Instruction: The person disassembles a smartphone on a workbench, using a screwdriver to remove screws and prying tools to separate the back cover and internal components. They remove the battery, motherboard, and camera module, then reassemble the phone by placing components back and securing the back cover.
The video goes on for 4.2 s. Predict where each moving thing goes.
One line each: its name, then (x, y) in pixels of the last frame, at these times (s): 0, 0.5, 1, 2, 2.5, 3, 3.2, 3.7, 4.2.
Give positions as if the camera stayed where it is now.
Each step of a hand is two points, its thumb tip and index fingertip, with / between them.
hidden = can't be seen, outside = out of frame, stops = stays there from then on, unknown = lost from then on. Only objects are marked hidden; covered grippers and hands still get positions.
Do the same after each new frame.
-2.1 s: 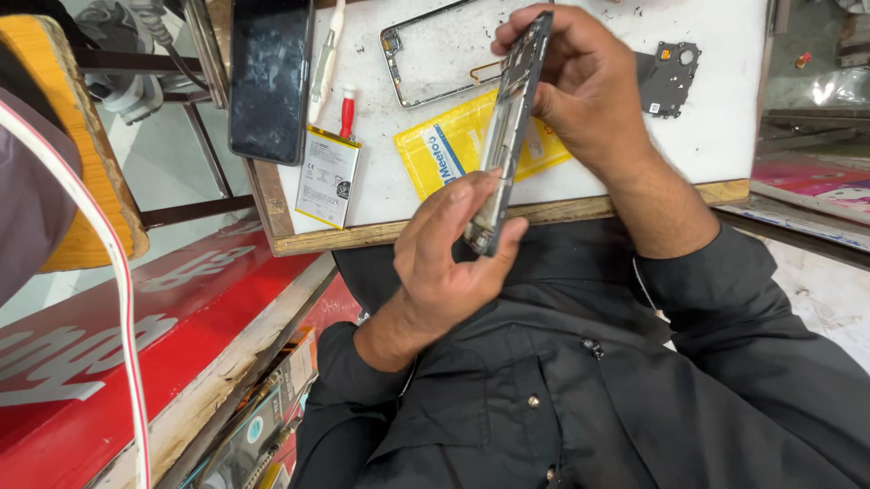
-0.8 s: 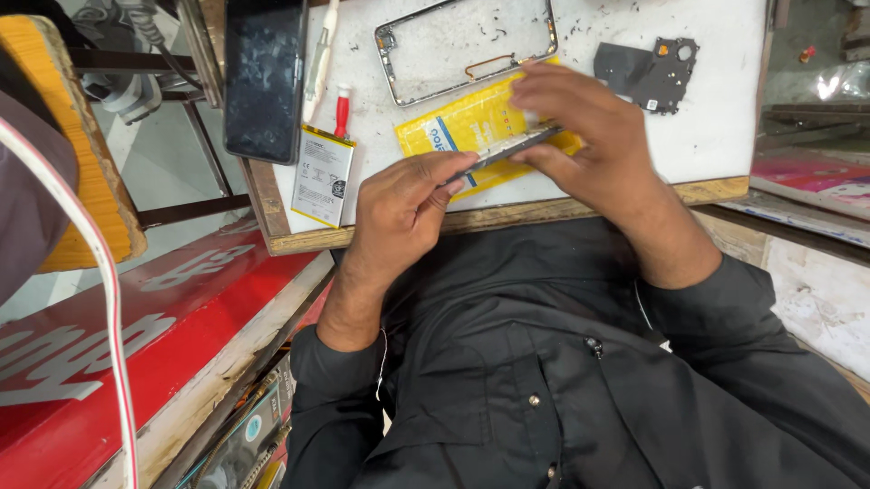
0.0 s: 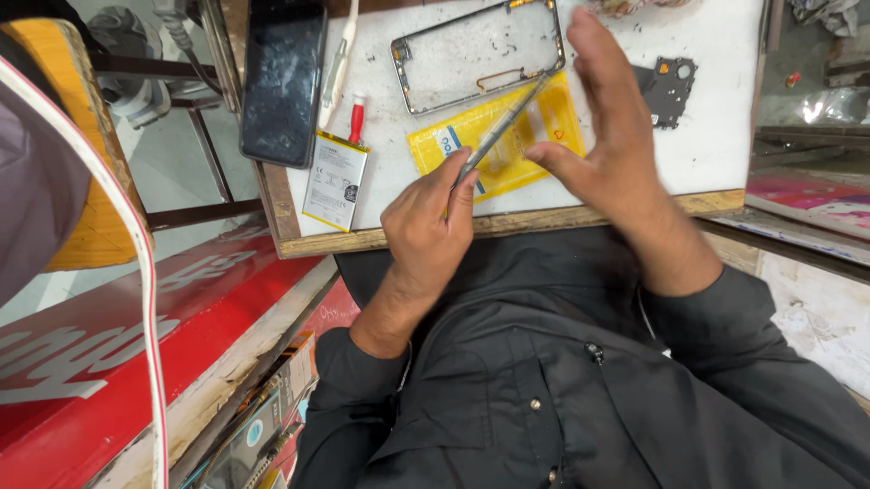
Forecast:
opened smartphone chassis: (498, 133) (533, 108) (544, 84) (553, 80) (534, 108) (524, 113) (525, 117) (529, 122) (537, 118)
left hand: (471, 172)/(462, 150) (556, 205)/(534, 147) (554, 214)/(561, 161) (528, 168)/(524, 126) (570, 213)/(531, 136) (566, 203)/(528, 132) (564, 203)/(526, 133) (590, 212)/(523, 122) (601, 184)/(531, 109)
right hand: (523, 152)/(578, 45) (558, 114)/(567, 4) (587, 84)/(570, 16) (558, 67)/(539, 71) (536, 82)/(551, 8) (511, 95)/(541, 5) (505, 112)/(540, 15) (529, 103)/(529, 25) (519, 97)/(522, 25)

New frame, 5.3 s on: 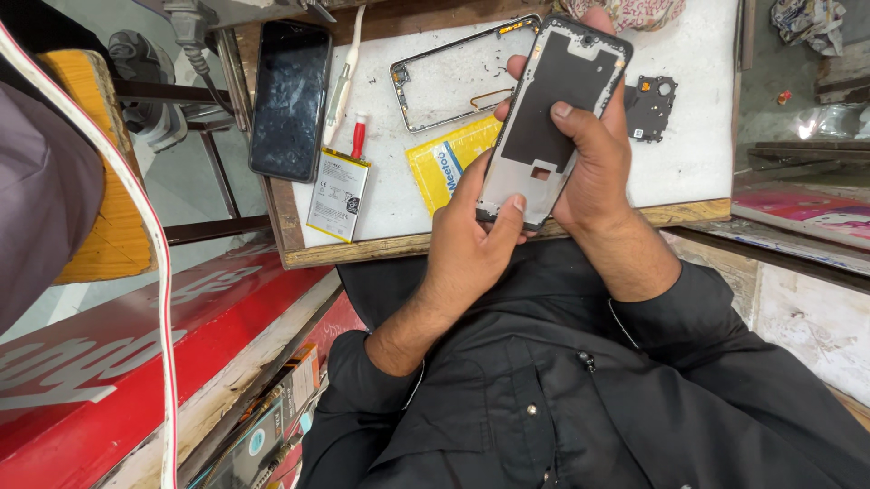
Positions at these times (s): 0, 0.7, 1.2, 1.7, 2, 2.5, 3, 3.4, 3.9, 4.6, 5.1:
opened smartphone chassis: (553, 125) (502, 126) (512, 122) (528, 127) (535, 114) (529, 120) (538, 120) (514, 125) (525, 132) (500, 145) (499, 168)
left hand: (518, 200)/(500, 149) (486, 193)/(482, 149) (487, 197)/(479, 153) (507, 191)/(518, 156) (534, 222)/(489, 155) (517, 202)/(505, 142) (517, 199)/(507, 143) (519, 212)/(491, 144) (560, 225)/(514, 144) (464, 214)/(477, 169) (459, 231)/(439, 156)
right hand: (556, 114)/(588, 14) (514, 111)/(530, 24) (516, 112)/(543, 20) (581, 110)/(552, 5) (570, 100)/(560, 10) (523, 120)/(549, 33) (533, 118)/(561, 34) (550, 95)/(540, 29) (528, 116)/(510, 39) (579, 134)/(576, 76) (610, 164)/(615, 115)

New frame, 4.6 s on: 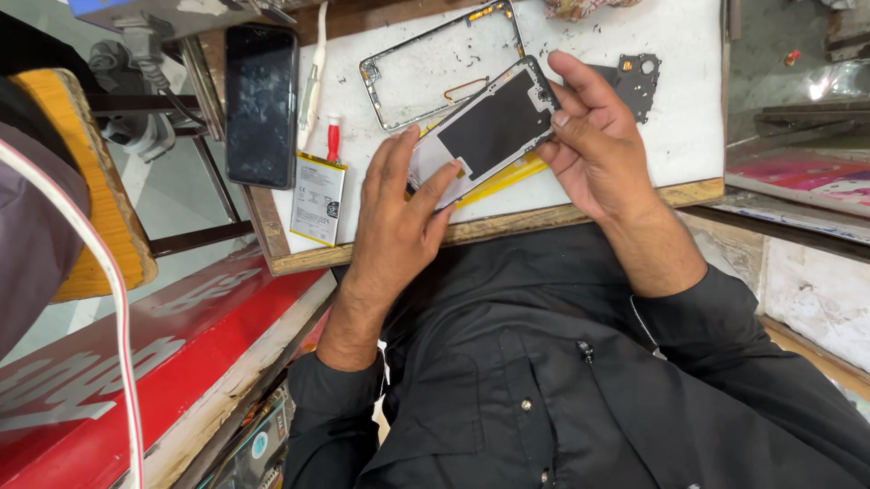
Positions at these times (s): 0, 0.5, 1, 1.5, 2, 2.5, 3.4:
opened smartphone chassis: (478, 136) (477, 160) (479, 162) (474, 161) (378, 113) (449, 132) (459, 142)
left hand: (447, 208)/(455, 162) (443, 226)/(414, 151) (442, 230)/(419, 156) (433, 217)/(407, 165) (356, 221)/(381, 169) (401, 240)/(424, 185) (403, 196)/(385, 158)
right hand: (558, 119)/(552, 59) (592, 149)/(593, 98) (559, 164)/(575, 89) (575, 158)/(599, 90) (510, 199)/(502, 156) (536, 131)/(531, 129) unknown

